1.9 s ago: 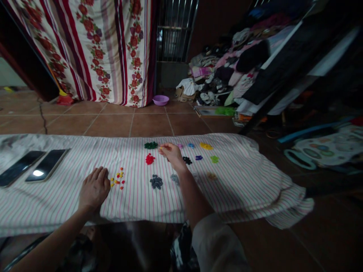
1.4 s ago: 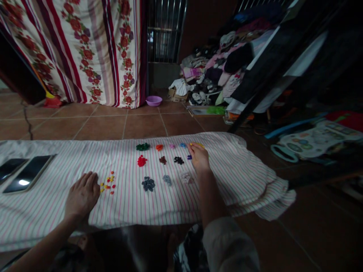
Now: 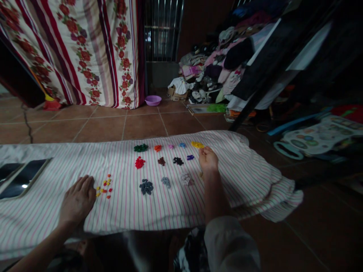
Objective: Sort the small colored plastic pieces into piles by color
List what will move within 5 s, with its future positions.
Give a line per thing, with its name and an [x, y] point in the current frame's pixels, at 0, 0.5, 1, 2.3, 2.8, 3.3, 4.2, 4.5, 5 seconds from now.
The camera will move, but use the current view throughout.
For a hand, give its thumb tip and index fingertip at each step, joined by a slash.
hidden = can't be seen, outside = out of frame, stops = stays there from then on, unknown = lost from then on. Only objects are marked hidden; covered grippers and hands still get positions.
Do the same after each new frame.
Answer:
small yellow plastic piece: [109, 181] [109, 181] [109, 181] [109, 180] [128, 162] [167, 146] [203, 151] [202, 150] [198, 150]

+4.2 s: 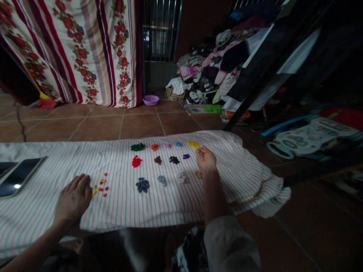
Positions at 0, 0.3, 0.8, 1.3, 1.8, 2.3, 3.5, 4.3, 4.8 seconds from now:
small yellow plastic piece: hidden hidden hidden hidden hidden hidden [99, 184] [142, 147] [186, 142]
right hand: [199, 149]/[202, 147] [198, 150]/[201, 146] [195, 149]/[198, 146] [196, 148]/[199, 145] [200, 149]/[203, 145] [199, 144]/[202, 141] [104, 179]/[101, 181] [142, 151]/[140, 148] [186, 144]/[188, 141]

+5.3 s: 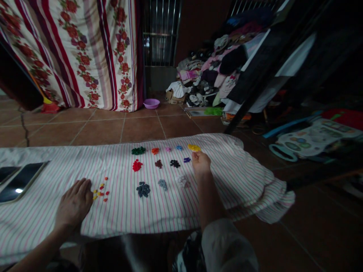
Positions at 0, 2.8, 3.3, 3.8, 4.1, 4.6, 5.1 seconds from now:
right hand: [193, 151]/[193, 153] [194, 145]/[196, 145] [120, 169]/[116, 167] [102, 185]/[98, 186] [103, 186]/[100, 186] [105, 183]/[103, 185] [110, 181]/[108, 183]

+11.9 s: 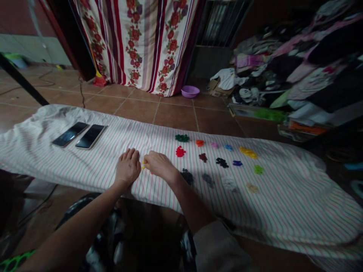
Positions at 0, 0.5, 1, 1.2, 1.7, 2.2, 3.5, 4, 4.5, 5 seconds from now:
small yellow plastic piece: [145, 162] [144, 165] [154, 155] [163, 149] [199, 139] [246, 148] hidden hidden hidden hidden
right hand: [147, 163]/[146, 165] [146, 163]/[144, 164] [157, 157]/[153, 158] [166, 152]/[162, 153] [203, 140]/[198, 140] [250, 150]/[255, 147] [258, 165]/[259, 157] [263, 170]/[255, 165] [260, 166]/[255, 157] [279, 181]/[277, 173]

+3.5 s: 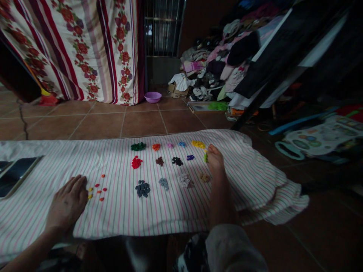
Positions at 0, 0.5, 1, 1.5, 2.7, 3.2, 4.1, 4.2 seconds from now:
right hand: [207, 153]/[207, 145] [211, 156]/[205, 153] [208, 153]/[204, 146] [223, 162]/[222, 155] [205, 157]/[200, 154] [207, 157]/[203, 151] [156, 145]/[154, 142] [136, 154]/[132, 155]

